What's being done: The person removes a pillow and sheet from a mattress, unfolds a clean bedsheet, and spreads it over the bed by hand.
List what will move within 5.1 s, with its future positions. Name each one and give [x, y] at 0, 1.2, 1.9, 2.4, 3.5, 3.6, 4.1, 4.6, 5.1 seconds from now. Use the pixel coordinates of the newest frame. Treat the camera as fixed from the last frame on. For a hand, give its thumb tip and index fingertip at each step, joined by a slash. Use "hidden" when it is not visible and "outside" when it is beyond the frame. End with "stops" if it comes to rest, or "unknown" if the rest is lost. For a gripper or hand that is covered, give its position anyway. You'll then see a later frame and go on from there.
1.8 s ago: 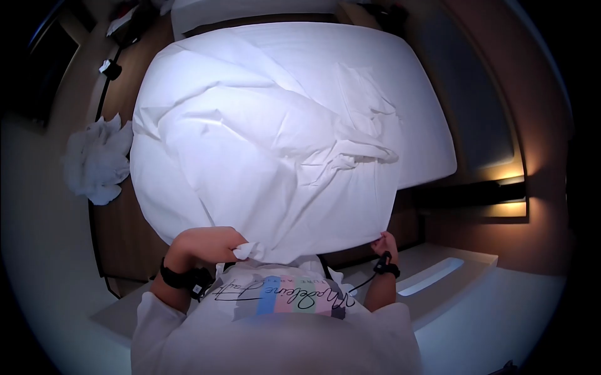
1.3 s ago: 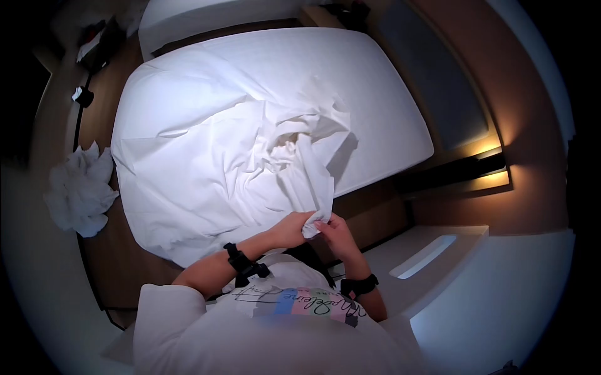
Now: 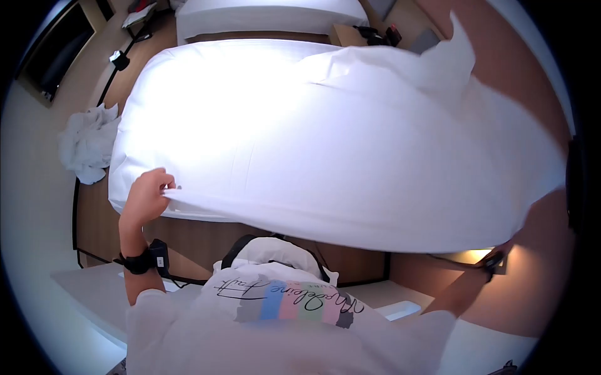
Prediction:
white bedsheet: [329, 150] [238, 198] [256, 188] [292, 148] [368, 171] [362, 172] [329, 177] [313, 169] [338, 161]
left hand: [164, 191]/[169, 188] [93, 235]/[92, 234] [105, 259]/[115, 258] [145, 169]/[153, 169] [81, 159]/[86, 158] [84, 164]/[87, 164] [102, 194]/[106, 197] [112, 205]/[103, 199] [145, 185]/[150, 179]
right hand: [503, 222]/[500, 215] [459, 332]/[460, 324] [404, 346]/[407, 345] [406, 215]/[415, 211] [492, 206]/[496, 203] [484, 217]/[486, 217] [443, 243]/[443, 244] [422, 257]/[426, 247] [409, 252]/[409, 247]

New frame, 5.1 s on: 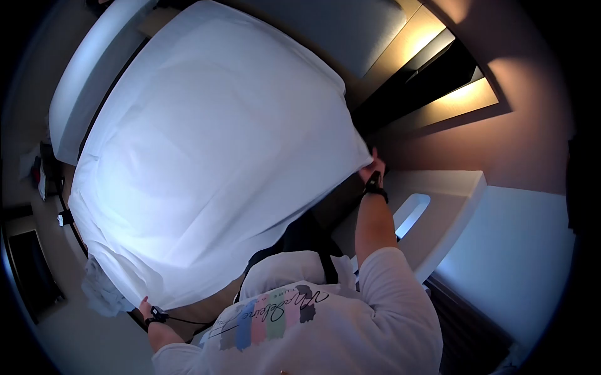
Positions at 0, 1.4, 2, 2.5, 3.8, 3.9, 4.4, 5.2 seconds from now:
white bedsheet: [216, 155] [174, 197] [149, 242] [111, 251] [101, 311] [103, 319] [91, 312] [88, 315]
left hand: [147, 303]/[145, 295] [177, 297]/[166, 292] [169, 304]/[158, 294] [129, 308]/[126, 305] [124, 331]/[121, 327] [126, 344]/[124, 339] [122, 342]/[120, 339] [83, 299]/[84, 295]
right hand: [374, 156]/[372, 147] [329, 131]/[326, 128] [187, 299]/[173, 289] [177, 266]/[179, 269] [125, 320]/[124, 318] [127, 324]/[125, 322] [117, 330]/[119, 327] [130, 361]/[129, 359]

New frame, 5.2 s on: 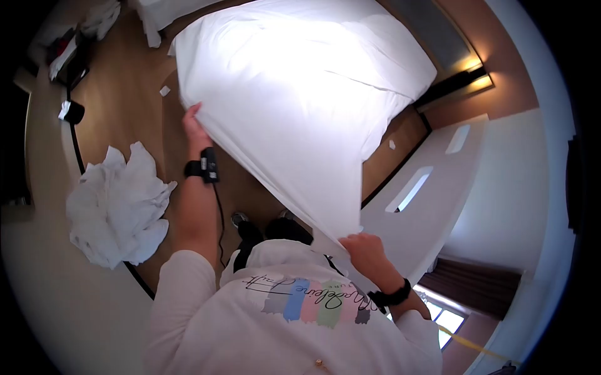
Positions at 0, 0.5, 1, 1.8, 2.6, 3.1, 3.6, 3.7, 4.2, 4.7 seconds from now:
white bedsheet: [296, 94] [290, 98] [291, 98] [241, 41] outside outside outside outside outside outside
left hand: [198, 104]/[205, 100] [164, 119]/[165, 113] [152, 115]/[152, 108] [157, 100]/[172, 90] [130, 3]/outside outside outside outside outside outside
right hand: [350, 248]/[345, 246] [307, 239]/[300, 232] [312, 237]/[312, 235] [180, 86]/[186, 81] [174, 58]/[179, 59] [172, 13]/[174, 17] outside outside [134, 1]/outside outside

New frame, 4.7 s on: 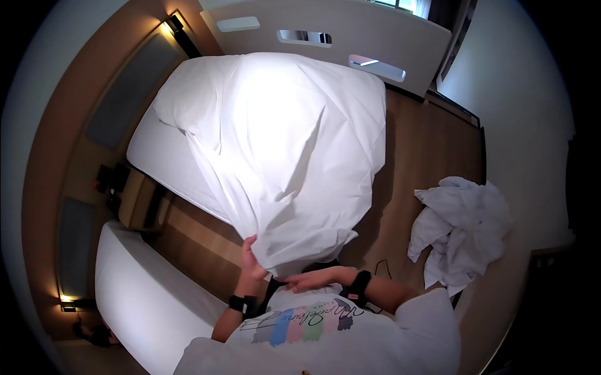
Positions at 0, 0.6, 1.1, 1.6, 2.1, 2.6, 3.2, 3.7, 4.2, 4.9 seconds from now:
white bedsheet: [277, 150] [241, 138] [242, 149] [198, 155] [218, 170] [219, 180] [199, 177] [154, 144] [134, 117] [140, 105]
left hand: [253, 236]/[272, 230] [182, 158]/[188, 149] [213, 167]/[222, 169] [127, 131]/[129, 127] [146, 197]/[146, 188] [138, 189]/[139, 187] [145, 189]/[150, 181] [138, 194]/[140, 188] [123, 123]/[128, 120] [118, 134]/[122, 135]
right hand: [297, 286]/[285, 285] [286, 257]/[277, 249] [248, 304]/[265, 296] [282, 322]/[305, 312] [317, 313]/[324, 307] [303, 311]/[306, 301] [243, 271]/[253, 258] [141, 199]/[139, 191] [141, 188]/[140, 187] [127, 146]/[130, 152]

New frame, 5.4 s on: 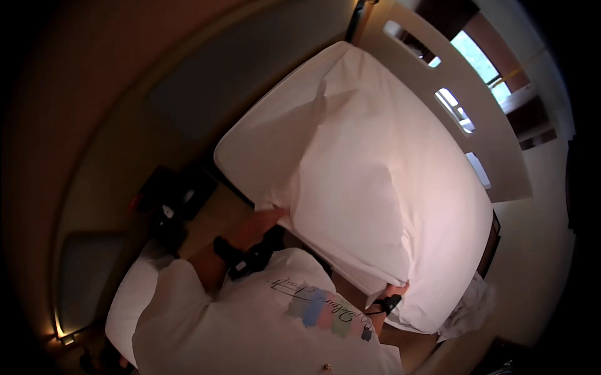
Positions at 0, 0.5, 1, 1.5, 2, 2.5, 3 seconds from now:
white bedsheet: [380, 183] [330, 172] [343, 186] [349, 195] [356, 217] [352, 221] [339, 206]
left hand: [282, 227]/[287, 212] [164, 118]/[177, 116] [184, 169]/[190, 167] [213, 162]/[217, 165] [188, 118]/[186, 111] [182, 134]/[179, 129] [189, 155]/[189, 157]
right hand: [396, 275]/[409, 275] [413, 323]/[406, 318] [372, 330]/[370, 333] [371, 331]/[372, 321] [361, 333]/[367, 324] [357, 333]/[369, 323] [346, 332]/[350, 323]

